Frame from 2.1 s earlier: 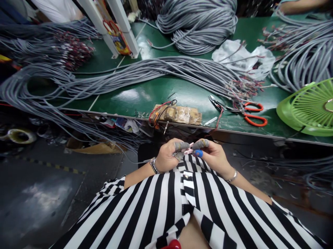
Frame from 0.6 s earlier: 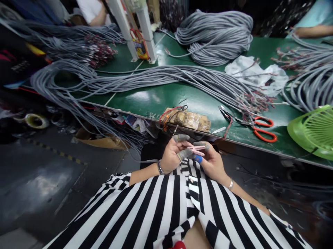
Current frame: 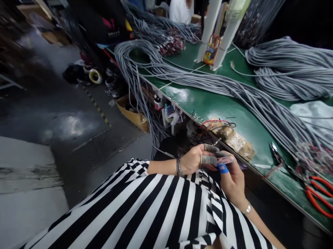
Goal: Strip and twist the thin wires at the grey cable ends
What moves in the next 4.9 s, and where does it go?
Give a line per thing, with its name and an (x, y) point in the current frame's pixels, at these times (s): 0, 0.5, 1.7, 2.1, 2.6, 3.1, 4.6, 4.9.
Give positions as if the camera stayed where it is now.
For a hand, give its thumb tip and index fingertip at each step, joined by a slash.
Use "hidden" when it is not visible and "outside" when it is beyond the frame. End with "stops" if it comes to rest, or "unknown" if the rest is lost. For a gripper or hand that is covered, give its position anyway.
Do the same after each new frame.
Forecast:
pink clothes peg: (224, 160) (208, 159) (212, 150) (213, 147) (214, 145) (215, 143) stops
left hand: (219, 159)/(216, 151) (208, 167)/(208, 155) (221, 135)/(220, 141) (222, 137)/(219, 141) (221, 138)/(218, 141) (217, 138)/(216, 137) (215, 152)/(231, 144) (216, 152)/(230, 143)
right hand: (220, 164)/(218, 158) (206, 168)/(205, 165) (209, 155)/(209, 154) (213, 150)/(211, 149) (211, 147)/(211, 147) (214, 145)/(212, 147) (214, 146)/(212, 145) (216, 144)/(214, 144)

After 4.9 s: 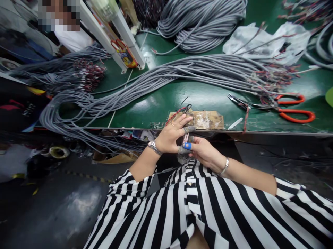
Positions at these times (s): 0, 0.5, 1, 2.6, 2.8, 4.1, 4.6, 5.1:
grey cable: hidden hidden (152, 146) hidden (145, 76) hidden (153, 181) (144, 224)
left hand: (189, 150)/(195, 132) (189, 157)/(187, 131) (157, 145)/(159, 139) unknown
right hand: (183, 145)/(184, 143) (195, 144)/(194, 143) (230, 113)/(232, 112) (228, 113)/(226, 110) (234, 111)/(230, 108) (254, 100)/(248, 98) (235, 132)/(228, 129) (163, 145)/(167, 146)

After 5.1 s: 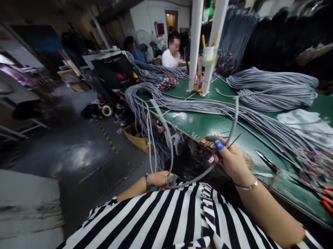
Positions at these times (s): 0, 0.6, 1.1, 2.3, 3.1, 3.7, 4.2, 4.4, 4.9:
grey cable: (170, 181) (174, 177) (173, 172) (197, 170) (199, 171) (201, 172) (202, 175) (200, 171) (200, 172)
thin metal pick: (234, 141) hidden hidden (225, 169) (217, 172) (215, 175) (218, 169) (219, 173) (214, 176)
right hand: (215, 143)/(212, 148) (184, 153)/(186, 158) (186, 167)/(183, 169) (226, 172)/(221, 180) (224, 171)/(229, 175) (220, 173)/(226, 179) (224, 173)/(226, 179) (226, 175)/(228, 178) (220, 177)/(222, 179)

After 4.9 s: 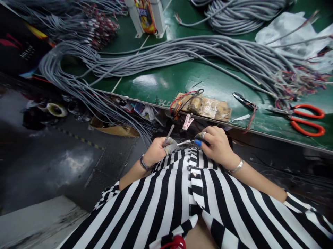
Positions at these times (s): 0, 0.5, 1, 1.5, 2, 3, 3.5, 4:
grey cable: (176, 145) (173, 139) (183, 146) (181, 142) (182, 145) (183, 148) (177, 144) (176, 144)
thin metal pick: (192, 141) (187, 148) (195, 139) (201, 139) (199, 138) (194, 141) (199, 136) (193, 139)
left hand: (179, 147)/(175, 149) (176, 142)/(173, 144) (187, 148)/(181, 153) (179, 147)/(178, 145) (175, 149)/(178, 150) (177, 151)/(179, 153) (179, 143)/(174, 151) (178, 143)/(171, 150)
right hand: (198, 141)/(201, 141) (192, 147)/(194, 148) (196, 139)/(197, 140) (208, 137)/(208, 135) (206, 136)/(211, 137) (200, 138)/(203, 142) (207, 136)/(209, 136) (200, 139)/(203, 138)

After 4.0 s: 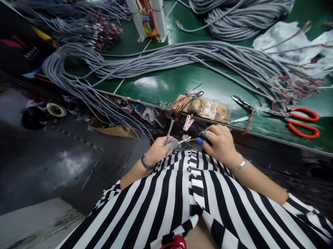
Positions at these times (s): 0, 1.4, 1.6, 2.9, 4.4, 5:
grey cable: (177, 144) (180, 143) (180, 144) (182, 148) (182, 143) (184, 148)
thin metal pick: (193, 140) (192, 141) (192, 144) (191, 140) (199, 135) (198, 143)
left hand: (179, 143)/(172, 150) (178, 144)/(178, 148) (180, 142)/(180, 144) (184, 147)/(182, 148) (183, 145)/(181, 148) (177, 151)/(183, 148)
right hand: (200, 139)/(203, 138) (197, 141)/(201, 144) (197, 144)/(199, 145) (198, 142)/(203, 148) (206, 136)/(203, 136) (206, 144)/(205, 142)

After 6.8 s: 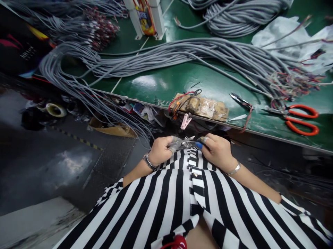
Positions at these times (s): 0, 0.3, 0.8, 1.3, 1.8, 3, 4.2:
thin metal pick: (191, 142) (193, 143) (192, 147) (194, 132) (195, 138) (189, 140) (189, 144)
right hand: (200, 143)/(202, 145) (200, 143)/(202, 146) (198, 147)/(203, 151) (202, 135)/(204, 139) (205, 139)/(205, 136) (197, 139)/(198, 139) (192, 143)/(195, 146)

